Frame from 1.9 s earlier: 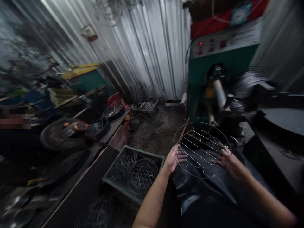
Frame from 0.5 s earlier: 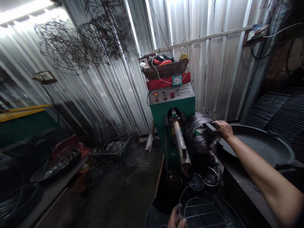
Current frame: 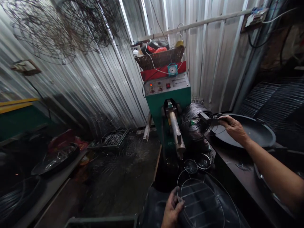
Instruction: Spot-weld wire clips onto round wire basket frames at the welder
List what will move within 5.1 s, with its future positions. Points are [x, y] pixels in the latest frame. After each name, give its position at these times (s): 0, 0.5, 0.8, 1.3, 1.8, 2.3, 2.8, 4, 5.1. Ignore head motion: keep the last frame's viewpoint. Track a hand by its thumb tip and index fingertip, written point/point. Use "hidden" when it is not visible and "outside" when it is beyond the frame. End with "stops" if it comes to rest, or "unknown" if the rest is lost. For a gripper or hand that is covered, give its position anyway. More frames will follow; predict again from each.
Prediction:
round wire basket frame: [205, 199] [208, 207] [208, 207] [209, 206] [208, 208] [207, 205] [213, 208] [191, 189] [183, 186]
left hand: [182, 201]/[180, 187] [185, 201]/[182, 188] [186, 202]/[182, 189] [184, 197]/[181, 187] [170, 189]/[180, 188] [168, 190]/[182, 193] [178, 190]/[184, 194] [175, 176]/[175, 181] [178, 200]/[175, 177]
right hand: [219, 122]/[218, 121] [222, 165]/[217, 162] [218, 161]/[215, 160] [242, 151]/[239, 154] [251, 195]/[239, 182] [233, 227]/[224, 223] outside [202, 190]/[197, 189] [195, 185]/[192, 182]

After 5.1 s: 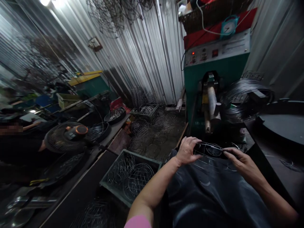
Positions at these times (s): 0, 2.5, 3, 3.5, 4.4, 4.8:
round wire basket frame: [210, 150] [180, 144] [179, 145] [205, 141] [212, 139] [213, 141]
left hand: [203, 158]/[204, 142] [199, 152]/[195, 144] [198, 152]/[195, 146] [205, 144]/[200, 140] [208, 140]/[206, 138] [208, 141]/[205, 139]

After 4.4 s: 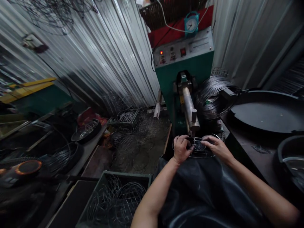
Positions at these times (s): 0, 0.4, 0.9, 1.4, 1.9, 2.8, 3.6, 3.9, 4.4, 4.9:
round wire basket frame: [196, 145] [197, 148] [195, 145] [193, 144] [193, 143] [198, 144] [200, 147] [200, 150] [194, 148] [195, 144]
left hand: [192, 146]/[190, 145] [192, 147]/[189, 146] [192, 146]/[190, 145] [190, 144]/[189, 144] [190, 142]/[189, 142] [192, 144]/[189, 141] [213, 160]/[199, 149] [203, 155]/[193, 150] [198, 151]/[190, 148] [202, 150]/[192, 145]
right hand: [201, 141]/[202, 142] [200, 142]/[201, 144] [199, 140]/[200, 143] [197, 139]/[198, 141] [197, 138]/[198, 139] [208, 139]/[207, 138] [220, 156]/[216, 154] [218, 160]/[212, 155] [211, 152]/[209, 150] [214, 151]/[212, 149]

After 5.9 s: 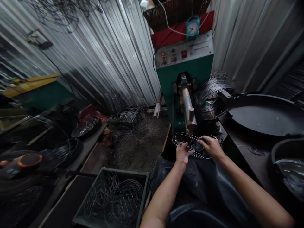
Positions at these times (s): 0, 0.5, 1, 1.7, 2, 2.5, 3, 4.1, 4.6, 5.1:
round wire basket frame: [192, 144] [193, 146] [188, 144] [190, 152] [189, 152] [187, 151] [188, 149] [193, 146] stops
left hand: [188, 143]/[183, 143] [186, 142]/[184, 144] [178, 143]/[178, 145] [180, 144]/[182, 149] [180, 144]/[181, 151] [180, 146]/[180, 152] [182, 147]/[182, 152] unknown
right hand: [198, 140]/[197, 142] [206, 144]/[205, 141] [199, 146]/[201, 143] [204, 150]/[202, 148] [204, 162]/[200, 159] [203, 162]/[199, 158] [201, 159]/[200, 154] [204, 153]/[203, 153] [203, 146]/[202, 146] [205, 148]/[204, 146]

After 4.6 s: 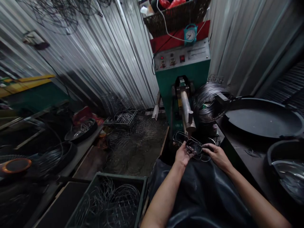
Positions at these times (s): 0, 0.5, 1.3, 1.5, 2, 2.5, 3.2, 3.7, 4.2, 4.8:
round wire basket frame: [192, 146] [190, 147] [190, 146] [190, 147] [194, 146] [191, 149] [189, 153] [188, 151] [191, 147] [192, 149]
left hand: [184, 140]/[187, 144] [180, 142]/[184, 144] [175, 141]/[180, 140] [175, 144]/[181, 147] [202, 157]/[191, 149] [189, 151]/[181, 146] [179, 148]/[176, 150] [180, 149]/[175, 148] [188, 148]/[181, 145] [186, 147]/[180, 144]
right hand: [201, 148]/[200, 148] [204, 150]/[202, 148] [194, 141]/[195, 143] [200, 145]/[200, 142] [210, 153]/[209, 153] [201, 144]/[200, 148] [203, 150]/[200, 149] [202, 151]/[198, 151] [209, 155]/[207, 154] [208, 155]/[205, 154]

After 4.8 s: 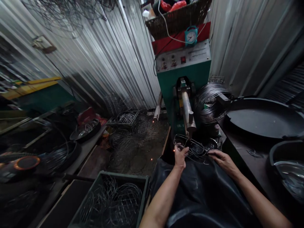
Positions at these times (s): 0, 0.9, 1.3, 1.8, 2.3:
round wire basket frame: [192, 148] [192, 147] [193, 148] [198, 151] [191, 150]
left hand: [187, 147]/[181, 144] [181, 148]/[179, 147] [198, 151]/[187, 147] [192, 147]/[192, 150] [183, 147]/[185, 148]
right hand: [208, 154]/[206, 154] [205, 143]/[204, 139] [211, 150]/[209, 151] [212, 156]/[205, 154] [198, 148]/[193, 148]

